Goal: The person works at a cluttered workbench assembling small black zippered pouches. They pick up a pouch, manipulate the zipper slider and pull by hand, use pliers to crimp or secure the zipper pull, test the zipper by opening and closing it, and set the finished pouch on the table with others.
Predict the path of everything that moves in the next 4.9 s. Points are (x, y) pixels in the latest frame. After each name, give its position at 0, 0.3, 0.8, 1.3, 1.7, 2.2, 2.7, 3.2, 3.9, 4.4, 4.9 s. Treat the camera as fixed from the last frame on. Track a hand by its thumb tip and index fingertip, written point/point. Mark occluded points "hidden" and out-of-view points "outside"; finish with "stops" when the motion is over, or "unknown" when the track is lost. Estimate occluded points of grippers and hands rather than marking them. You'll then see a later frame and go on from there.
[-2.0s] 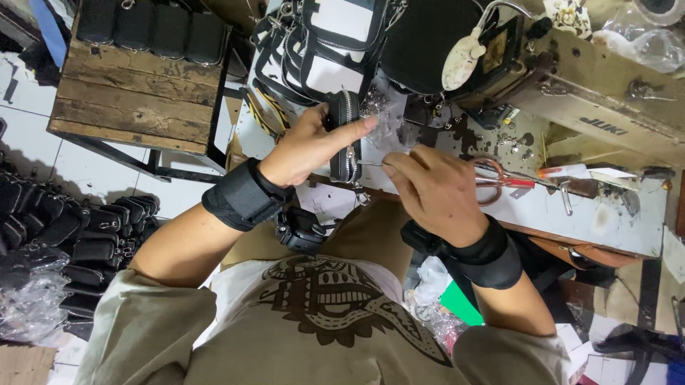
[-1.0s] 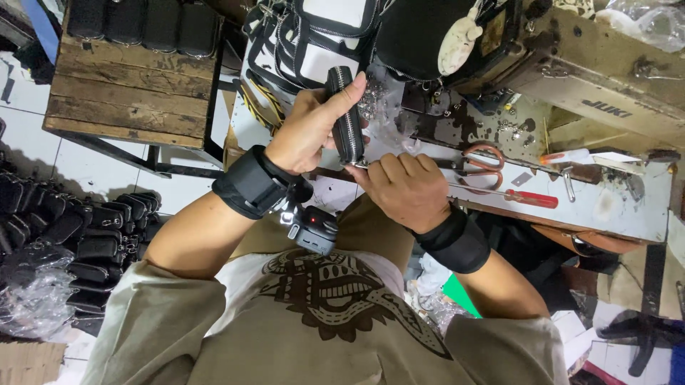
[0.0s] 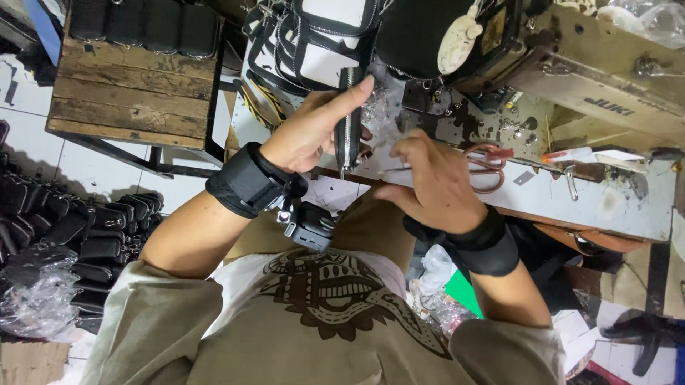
black zippered pouch: (348, 120) (345, 115) (351, 119) (336, 100) (310, 104) (314, 108) (327, 116) (334, 128) (340, 133) (358, 158) (354, 162)
long red-handled screwdriver: (455, 160) (466, 176) (459, 184) (481, 173) (489, 161) (478, 155) stops
left hand: (368, 87)/(363, 113) (360, 80)/(367, 106) (361, 84)/(364, 115) (328, 57)/(358, 90) (280, 69)/(353, 69) (270, 80)/(355, 69) (292, 90)/(368, 79) (312, 107)/(372, 97) (337, 140)/(369, 102) (364, 194)/(368, 137) (365, 149)/(361, 139)
right hand: (377, 185)/(393, 153) (382, 166)/(383, 161) (352, 166)/(377, 174) (398, 159)/(406, 158) (412, 146)/(422, 141) (441, 144)/(443, 138) (353, 175)/(352, 161) (351, 182)/(358, 173) (363, 177)/(368, 167) (376, 138)/(379, 136) (360, 149)/(371, 145)

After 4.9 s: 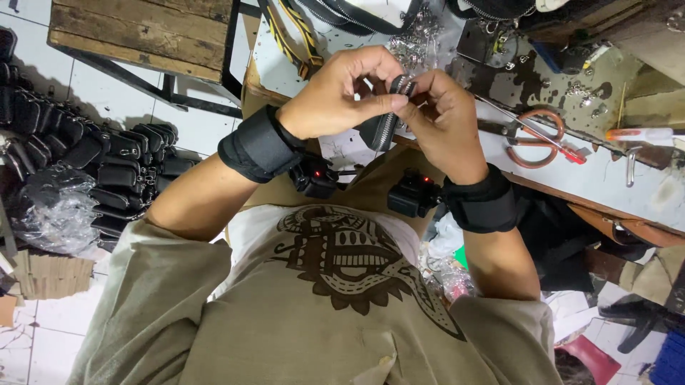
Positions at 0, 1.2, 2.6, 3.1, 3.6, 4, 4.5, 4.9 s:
left hand: (402, 104)/(399, 91) (388, 94)/(388, 82) (390, 106)/(396, 101) (391, 103)/(394, 99) (381, 93)/(385, 95) (381, 96)/(383, 100) (383, 100)/(380, 105) (385, 106)/(382, 111)
right hand: (395, 103)/(408, 100) (449, 90)/(450, 76) (407, 88)/(409, 78) (403, 89)/(400, 81) (401, 101)/(395, 102) (398, 109)/(399, 112) (400, 115)/(399, 119) (398, 119)/(398, 125)

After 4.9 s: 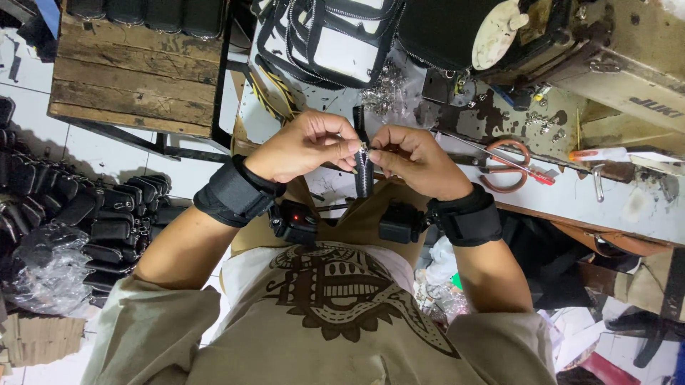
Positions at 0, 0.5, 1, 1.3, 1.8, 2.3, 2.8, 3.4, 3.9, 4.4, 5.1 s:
black zippered pouch: (363, 167) (366, 163) (380, 159) (380, 161) (371, 152) (365, 157) (360, 160) (363, 152) (351, 130) (362, 147) (365, 166)
left hand: (358, 146)/(357, 150) (358, 141)/(359, 146) (358, 129)/(360, 138) (359, 133)/(360, 142) (352, 120)/(358, 141) (362, 132)/(362, 140) (372, 136)/(371, 144) (369, 108)/(363, 120) (365, 175)/(365, 112) (360, 185)/(377, 134) (360, 190)/(383, 142)
right hand: (372, 156)/(372, 161) (369, 148)/(374, 135) (364, 149)/(376, 137) (365, 149)/(370, 138) (361, 148)/(373, 135) (359, 148)/(371, 136) (377, 142)/(382, 142) (378, 167)/(387, 159) (379, 148)/(384, 136) (380, 114)/(390, 105) (374, 165)/(390, 143)

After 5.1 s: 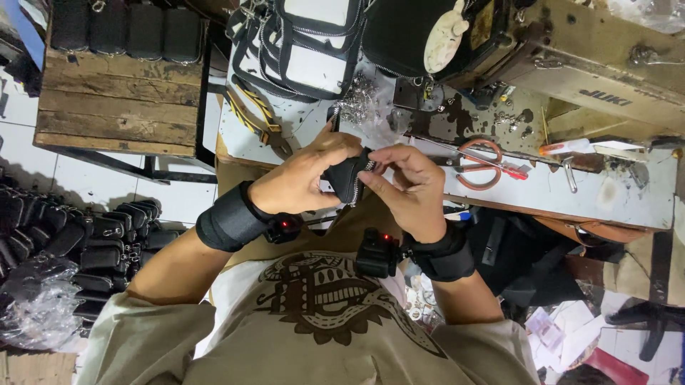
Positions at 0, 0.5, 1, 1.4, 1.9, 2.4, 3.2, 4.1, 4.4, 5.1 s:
black zippered pouch: (348, 176) (342, 181) (345, 177) (342, 172) (347, 170) (342, 174) (345, 179) (341, 170) (330, 169) (329, 170)
long red-handled screwdriver: (471, 157) (471, 157) (471, 157) (471, 157) (471, 157) (471, 157) (471, 157) (471, 157) (468, 160) (463, 198)
left hand: (345, 200)/(364, 153) (343, 201)/(361, 153) (347, 201)/(358, 148) (346, 203)/(351, 159) (344, 196)/(350, 152) (345, 198)/(349, 151) (342, 203)/(358, 155) (339, 197)/(362, 145) (323, 188)/(350, 144) (314, 184)/(348, 147)
right hand: (356, 175)/(369, 154) (357, 176)/(359, 167) (357, 164)/(357, 155) (352, 157)/(352, 150) (359, 155)/(358, 145) (354, 161)/(356, 152) (356, 161)/(358, 159) (428, 151)/(431, 139) (444, 147)/(445, 150) (409, 175)/(382, 170)

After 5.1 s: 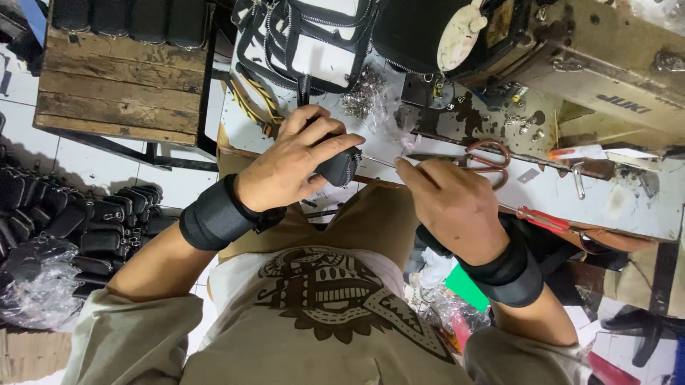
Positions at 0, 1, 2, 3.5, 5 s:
black zippered pouch: (337, 163) (340, 162) (354, 133) (349, 163) (329, 159)
long red-handled screwdriver: (476, 197) (485, 196) hidden (456, 165) (500, 205)
left hand: (321, 176)/(358, 140) (329, 181)/(362, 134) (336, 179)/(290, 66) (363, 174)/(371, 132) (317, 168)/(349, 135)
right hand: (421, 171)/(393, 164) (411, 165)/(394, 163) (385, 148)/(390, 119) (368, 163)/(377, 148) (412, 171)/(396, 171)

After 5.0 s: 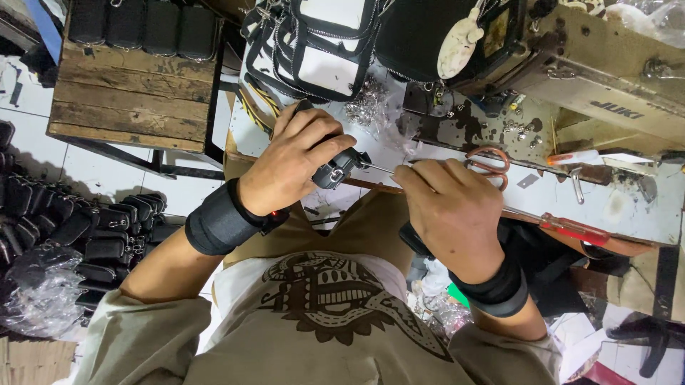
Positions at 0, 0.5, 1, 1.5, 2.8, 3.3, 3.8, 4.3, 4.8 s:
black zippered pouch: (332, 164) (327, 163) (332, 164) (332, 168) (260, 124) (150, 93) (171, 117) (191, 112) (182, 107)
long red-handled screwdriver: (499, 206) (479, 202) (503, 204) (477, 200) (474, 155) (476, 157) stops
left hand: (320, 172)/(351, 140) (331, 176)/(347, 147) (346, 176)/(354, 135) (348, 181)/(355, 143) (298, 141)/(269, 90) (178, 98)/(112, 77) (125, 106)/(136, 136) (201, 138)/(157, 107) (203, 120)/(148, 99)
right hand: (413, 173)/(397, 174) (393, 164)/(382, 168) (423, 164)/(407, 168) (404, 162)/(386, 168) (445, 153)/(440, 155) (459, 161)/(450, 152) (463, 166)/(463, 151) (432, 180)/(433, 164) (423, 188)/(423, 174)

